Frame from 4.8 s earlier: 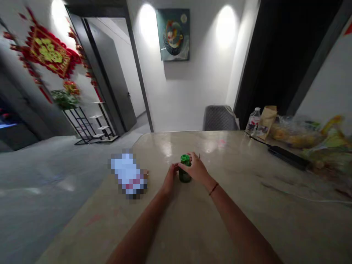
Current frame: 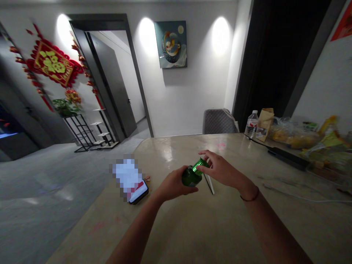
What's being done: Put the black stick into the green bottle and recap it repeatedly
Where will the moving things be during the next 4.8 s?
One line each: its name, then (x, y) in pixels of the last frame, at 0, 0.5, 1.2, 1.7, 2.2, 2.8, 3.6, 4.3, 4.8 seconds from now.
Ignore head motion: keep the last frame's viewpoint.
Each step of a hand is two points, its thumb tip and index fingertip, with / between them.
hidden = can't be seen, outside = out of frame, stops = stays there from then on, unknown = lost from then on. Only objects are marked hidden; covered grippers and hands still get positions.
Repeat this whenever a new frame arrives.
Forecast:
dark green glass bottle: (191, 177) (191, 174) (189, 172) (190, 171) (190, 171) (189, 167) (187, 166) (189, 174) (190, 175)
shiny green bottle cap: (200, 166) (202, 162) (219, 163) (225, 165) (225, 168) stops
left hand: (197, 191)/(193, 171) (198, 188)/(193, 172) (196, 183)/(190, 169) (198, 182)/(191, 166) (198, 182)/(191, 166) (198, 177)/(190, 164) (190, 172)/(183, 161) (190, 180)/(185, 168) (191, 180)/(185, 169)
right hand: (198, 168)/(198, 155) (204, 166)/(200, 156) (220, 168)/(216, 161) (226, 169)/(222, 160) (225, 171)/(225, 164) (207, 172)/(204, 164) (187, 181)/(189, 167) (189, 186)/(194, 174) (203, 174)/(204, 172)

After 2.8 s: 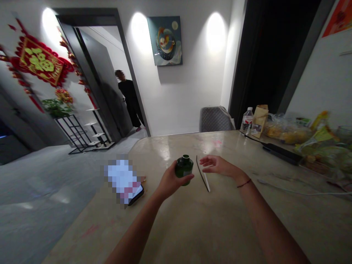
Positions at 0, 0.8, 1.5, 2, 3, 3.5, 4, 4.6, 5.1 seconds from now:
dark green glass bottle: (184, 166) (183, 166) (186, 173) stops
thin black stick: (201, 174) (201, 174) (201, 174) (201, 175) (198, 171) (203, 153) (200, 149) (199, 153) (193, 154)
left hand: (193, 176)/(186, 164) (186, 171)/(179, 161) (186, 179)/(181, 167) stops
right hand: (203, 171)/(200, 162) (183, 181)/(185, 167) (185, 185)/(191, 173) (200, 173)/(200, 171) (203, 173)/(200, 167) (200, 155)/(200, 158) (195, 154)/(194, 155) (192, 158)/(190, 162) (193, 159)/(192, 156)

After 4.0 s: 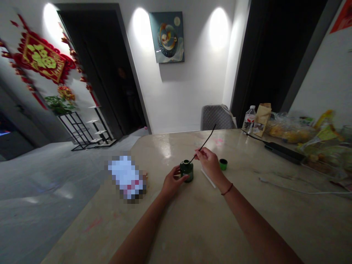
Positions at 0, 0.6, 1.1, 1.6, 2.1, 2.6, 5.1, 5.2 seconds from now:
dark green glass bottle: (187, 172) (187, 171) (187, 172) (187, 172) (187, 172) (187, 172) (194, 165) (195, 164)
thin black stick: (203, 145) (201, 149) (195, 150) (195, 150) (195, 150) (195, 150) (202, 145) (202, 144)
short white stick: (209, 179) (209, 179) (209, 179) (201, 174) (196, 162) (191, 156) stops
left hand: (188, 176)/(183, 166) (188, 176)/(183, 166) (188, 176)/(183, 166) (188, 176)/(183, 166) (188, 176)/(183, 166) (188, 176)/(183, 166) (182, 179)/(183, 172) (182, 179)/(183, 172)
right hand: (196, 151)/(195, 153) (193, 155)/(191, 159) (194, 156)/(193, 154) (206, 172)/(203, 174) (198, 155)/(201, 150) (193, 156)/(193, 153) (193, 176)/(194, 165) (194, 174)/(195, 164)

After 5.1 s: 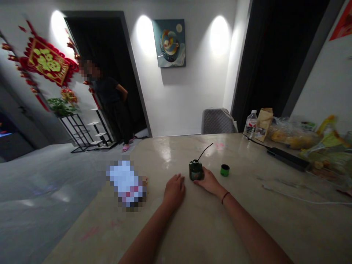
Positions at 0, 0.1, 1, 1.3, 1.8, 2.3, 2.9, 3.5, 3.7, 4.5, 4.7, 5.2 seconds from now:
dark green glass bottle: (196, 170) (196, 169) (196, 161) stops
thin black stick: (204, 150) (204, 149) (204, 143) stops
short white stick: (194, 162) (195, 161) (195, 153) stops
left hand: (182, 184)/(184, 177) (182, 185)/(184, 177) (182, 185)/(184, 177) (183, 185)/(184, 178) (183, 185)/(184, 178) (176, 169)/(173, 155) (181, 184)/(188, 172) (178, 188)/(185, 170) (181, 186)/(188, 174) (179, 186)/(187, 171) (184, 182)/(184, 172) (184, 182)/(182, 191)
right hand: (194, 182)/(195, 171) (195, 180)/(196, 169) (196, 172)/(201, 157) (200, 177)/(203, 162) (206, 183)/(206, 169) (221, 177)/(209, 160) (229, 175)/(211, 159) (225, 182)/(212, 161) (226, 184)/(214, 160) (225, 184)/(210, 163) (218, 177)/(211, 167) (209, 159)/(208, 157)

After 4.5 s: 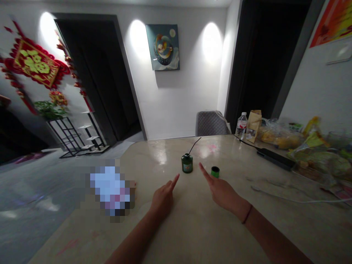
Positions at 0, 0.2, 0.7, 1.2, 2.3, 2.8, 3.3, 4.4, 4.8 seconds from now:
shiny green bottle cap: (215, 172) (215, 172) (215, 172) (215, 172) (215, 172) (215, 172) (215, 172) (186, 153) (185, 157)
thin black stick: (194, 144) (194, 144) (194, 144) (193, 146) (190, 137) (204, 165) (203, 177) (191, 183) (191, 183)
short white stick: (185, 155) (185, 155) (185, 155) (185, 156) (184, 150) (201, 172) (202, 183) (201, 190) (201, 190)
left hand: (169, 191)/(178, 175) (174, 187)/(175, 176) (174, 187)/(171, 196) stops
right hand: (215, 188)/(199, 166) (207, 180)/(200, 170) (199, 162)/(198, 160) (188, 157)/(186, 157) (191, 143)/(189, 143) (209, 161)/(206, 163) (207, 172)/(204, 172) (184, 158)/(186, 152) (184, 163)/(185, 159)

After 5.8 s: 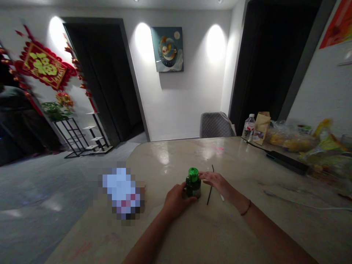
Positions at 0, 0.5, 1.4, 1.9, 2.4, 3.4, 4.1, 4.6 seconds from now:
dark green glass bottle: (193, 188) (193, 187) (192, 187) (195, 182) (196, 169) stops
shiny green bottle cap: (193, 174) (193, 174) (193, 174) (195, 169) (197, 158) stops
thin black stick: (212, 186) (212, 186) (212, 186) (212, 186) (212, 186) (211, 184) (213, 171) (214, 172)
short white stick: (222, 196) (221, 193) hidden hidden hidden hidden hidden (220, 179)
left hand: (195, 200)/(190, 186) (194, 199)/(189, 185) (195, 199)/(190, 185) (189, 197)/(186, 177) (189, 194)/(192, 188) (189, 193)/(192, 189) (189, 194)/(192, 189) (189, 189)/(182, 195)
right hand: (204, 175)/(201, 182) (209, 168)/(214, 182) (196, 185)/(198, 171) (193, 184)/(198, 172) (197, 174)/(203, 164) (210, 184)/(213, 177) (215, 172)/(213, 172) (221, 174)/(227, 181)

